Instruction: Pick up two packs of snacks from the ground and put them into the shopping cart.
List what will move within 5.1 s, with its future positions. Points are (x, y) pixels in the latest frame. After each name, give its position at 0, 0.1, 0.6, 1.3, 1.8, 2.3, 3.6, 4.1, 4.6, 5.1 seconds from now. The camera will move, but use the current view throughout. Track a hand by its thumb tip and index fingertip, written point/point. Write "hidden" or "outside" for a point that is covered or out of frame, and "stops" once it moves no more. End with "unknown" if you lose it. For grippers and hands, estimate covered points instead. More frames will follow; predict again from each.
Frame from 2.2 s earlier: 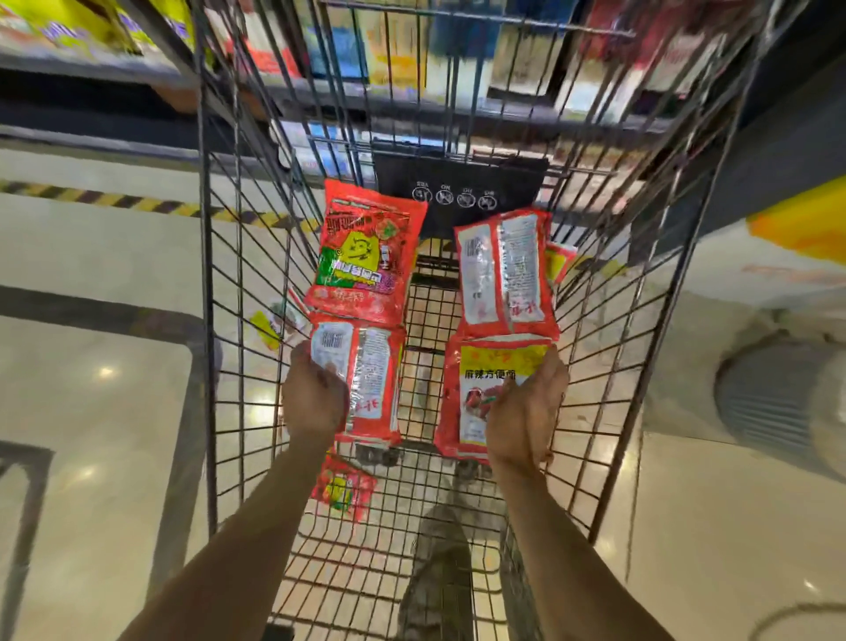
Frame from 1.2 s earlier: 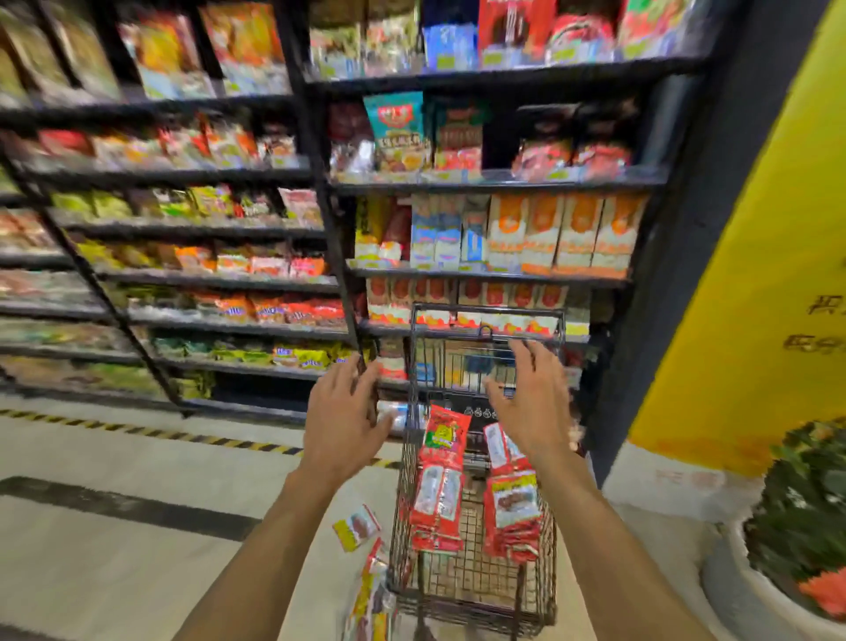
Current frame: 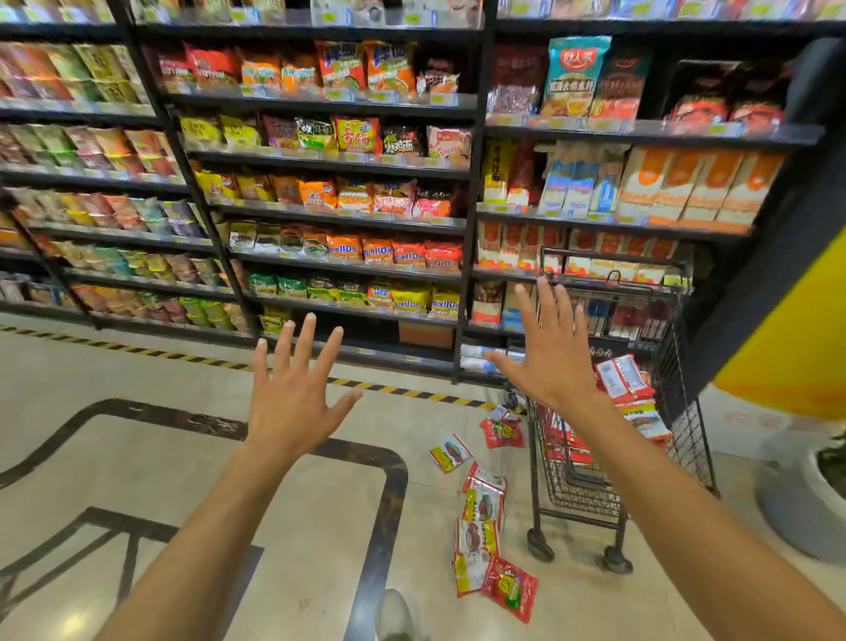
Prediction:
yellow and white noodle pack: (449, 453) (449, 453) (449, 453) (449, 453) (449, 453) (449, 453) (454, 387) (477, 273) (529, 285) (676, 365)
red snack pack with silver label: (485, 480) (485, 480) (485, 480) (485, 480) (485, 480) (485, 480) (477, 413) (515, 295) (604, 339) (797, 523)
left hand: (363, 384)/(336, 324) (360, 359)/(337, 304) (373, 284)/(364, 247) (430, 277)/(443, 257) (465, 328)/(477, 312) (463, 405)/(473, 393) (453, 385)/(456, 384) (472, 270)/(477, 264) (524, 288)/(531, 268) (660, 366)/(681, 341)
right hand: (487, 346)/(523, 285) (470, 331)/(504, 277) (442, 281)/(475, 251) (459, 290)/(495, 277) (483, 331)/(509, 331) (487, 419)/(507, 416) (479, 409)/(483, 409) (516, 288)/(522, 293) (599, 330)/(623, 336) (806, 507)/outside

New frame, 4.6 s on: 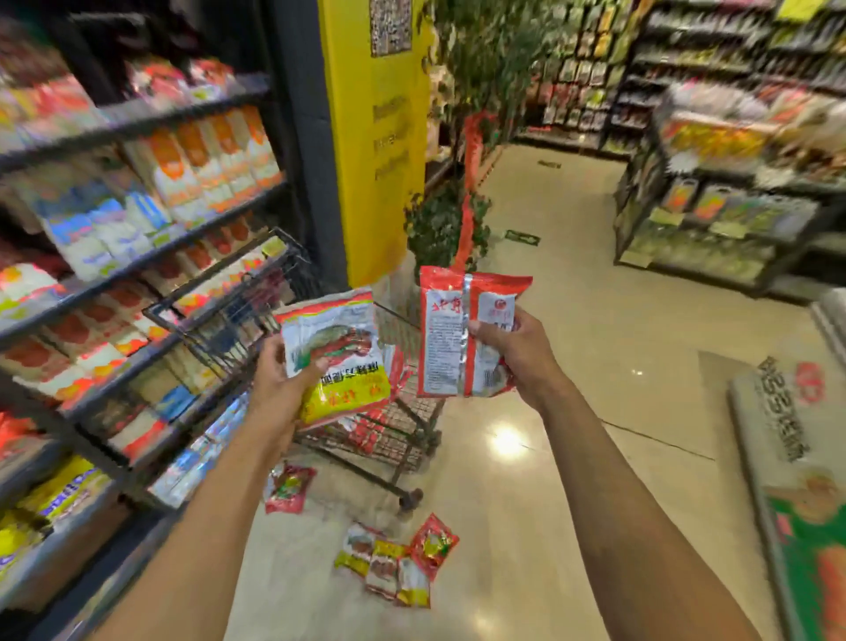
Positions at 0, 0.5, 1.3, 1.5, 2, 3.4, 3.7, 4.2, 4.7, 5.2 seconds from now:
yellow and white noodle pack: (334, 357) (539, 303) (514, 204) (493, 202) (454, 240) (345, 402) (346, 393) stops
red snack pack with silver label: (468, 333) (673, 324) (584, 201) (546, 198) (481, 225) (381, 361) (378, 360) (363, 380) stops
left hand: (327, 364)/(307, 339) (536, 314)/(521, 285) (514, 207)/(499, 189) (492, 206)/(476, 187) (464, 227)/(420, 243) (340, 406)/(325, 408) (342, 399)/(323, 398) (340, 327)/(309, 323) (386, 325)/(341, 317) (511, 432)/(467, 443)
right hand: (469, 331)/(475, 318) (681, 314)/(681, 303) (587, 193)/(586, 189) (550, 193)/(546, 188) (487, 211)/(480, 205) (370, 341)/(366, 340) (368, 336)/(362, 326) (347, 273)/(335, 260) (379, 268)/(351, 239) (471, 352)/(423, 282)

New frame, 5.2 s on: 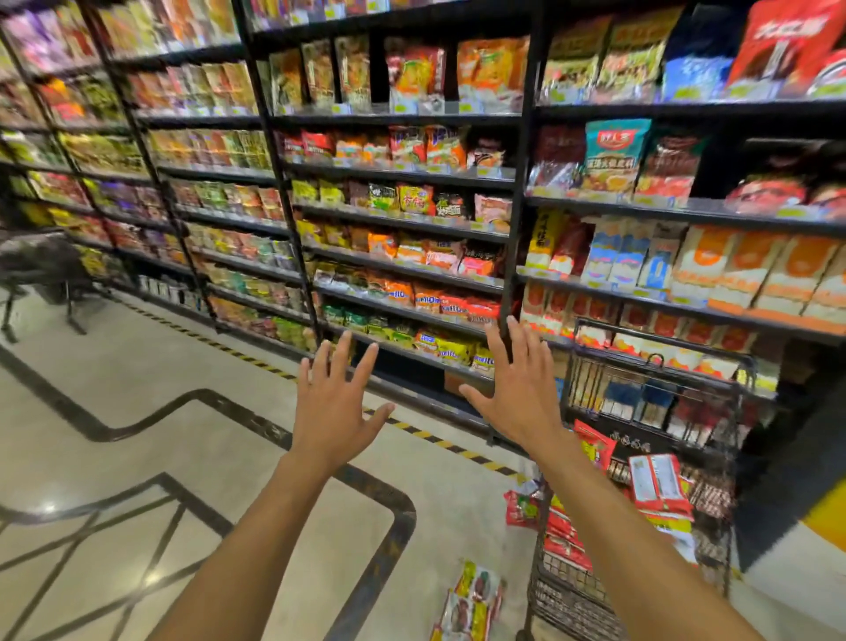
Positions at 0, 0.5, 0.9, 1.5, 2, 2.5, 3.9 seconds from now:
yellow and white noodle pack: (463, 616) (463, 616) (463, 616) (463, 616) (463, 616) (463, 616) (462, 590)
left hand: (394, 400)/(371, 345) (358, 353)/(347, 310) (398, 315)/(401, 287) (484, 344)/(514, 333) (469, 461)/(502, 468) (463, 573)/(486, 581) (469, 588)/(474, 592)
right hand: (461, 383)/(491, 323) (425, 345)/(455, 305) (449, 326)/(482, 303) (514, 357)/(553, 360) (478, 514)/(497, 553) (465, 637)/outside outside

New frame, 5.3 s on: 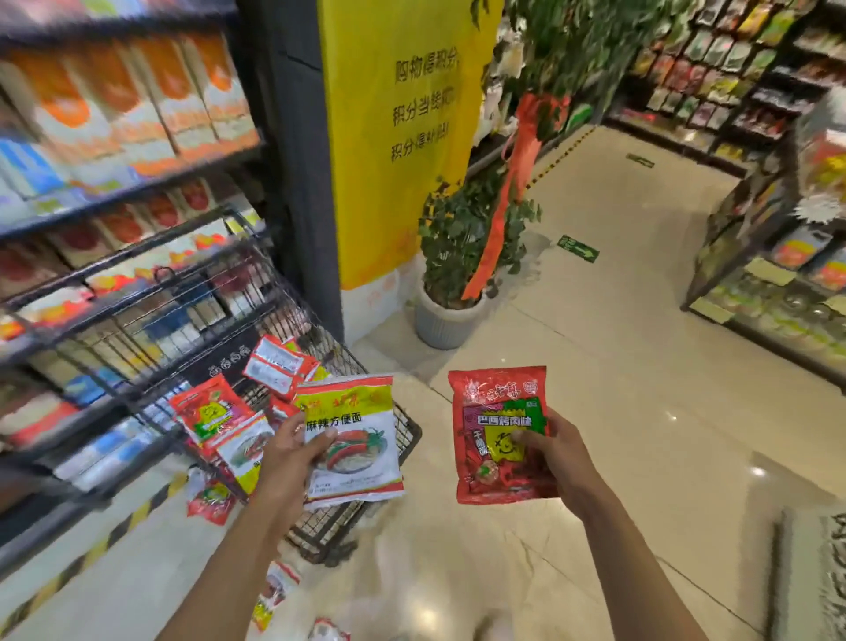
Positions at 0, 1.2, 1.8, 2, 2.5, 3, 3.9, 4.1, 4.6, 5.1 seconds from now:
yellow and white noodle pack: (348, 440) (292, 488) (308, 511) stops
red snack pack with yellow cartoon: (502, 435) (352, 406) (361, 445) stops
left hand: (335, 429)/(303, 400) (280, 496)/(266, 482) (299, 513)/(281, 510) (303, 508)/(280, 506) (270, 448)/(237, 440) (259, 467)/(171, 441) unknown
right hand: (511, 439)/(510, 414) (355, 396)/(355, 385) (364, 431)/(361, 423) (368, 441)/(368, 427) (309, 368)/(304, 343) (366, 302)/(373, 232) outside outside outside outside

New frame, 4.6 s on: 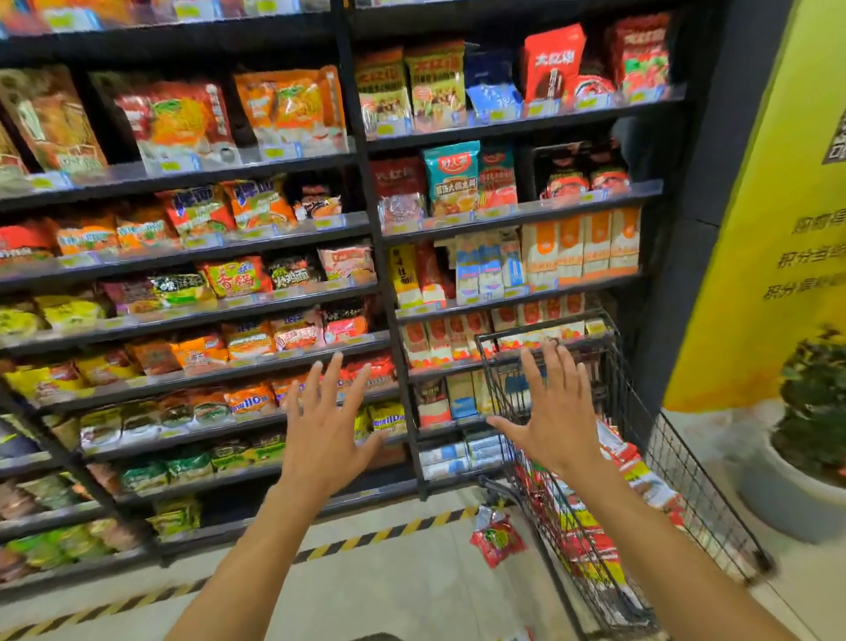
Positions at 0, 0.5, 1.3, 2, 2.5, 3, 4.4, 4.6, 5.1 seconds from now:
yellow and white noodle pack: outside outside outside outside outside outside (794, 437) (793, 424) (750, 420)
left hand: (388, 428)/(366, 367) (421, 395)/(422, 356) (501, 558)/(531, 535) outside outside (517, 634)/(527, 640) (784, 424)/(789, 412) (784, 408)/(781, 395) (750, 402)/(689, 387)
right hand: (489, 417)/(529, 350) (497, 406)/(544, 370) (538, 617)/(609, 640) outside outside outside outside outside outside

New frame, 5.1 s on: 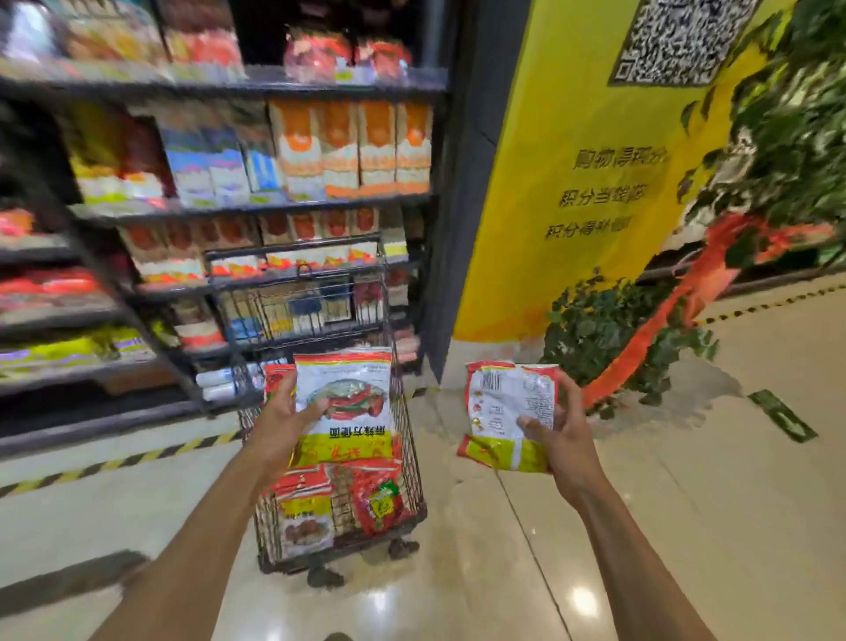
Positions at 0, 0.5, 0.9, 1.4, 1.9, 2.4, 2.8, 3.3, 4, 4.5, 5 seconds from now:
yellow and white noodle pack: (344, 407) (287, 464) (281, 480) (313, 506) (313, 516) stops
yellow and white noodle pack: (510, 416) (409, 421) (379, 434) (365, 482) (374, 489) stops
left hand: (333, 390)/(304, 360) (270, 454)/(257, 433) (262, 492)/(260, 465) (303, 495)/(296, 483) (301, 514)/(279, 507) (233, 439)/(198, 411) (63, 438)/(5, 397) outside outside outside (75, 317)/(111, 296)
right hand: (518, 425)/(546, 377) (410, 422)/(426, 381) (390, 441)/(395, 406) (376, 480)/(377, 444) (371, 491)/(384, 456) (351, 382)/(358, 339) (250, 340)/(269, 283) outside outside (53, 294)/(102, 257) (94, 338)/(143, 323)

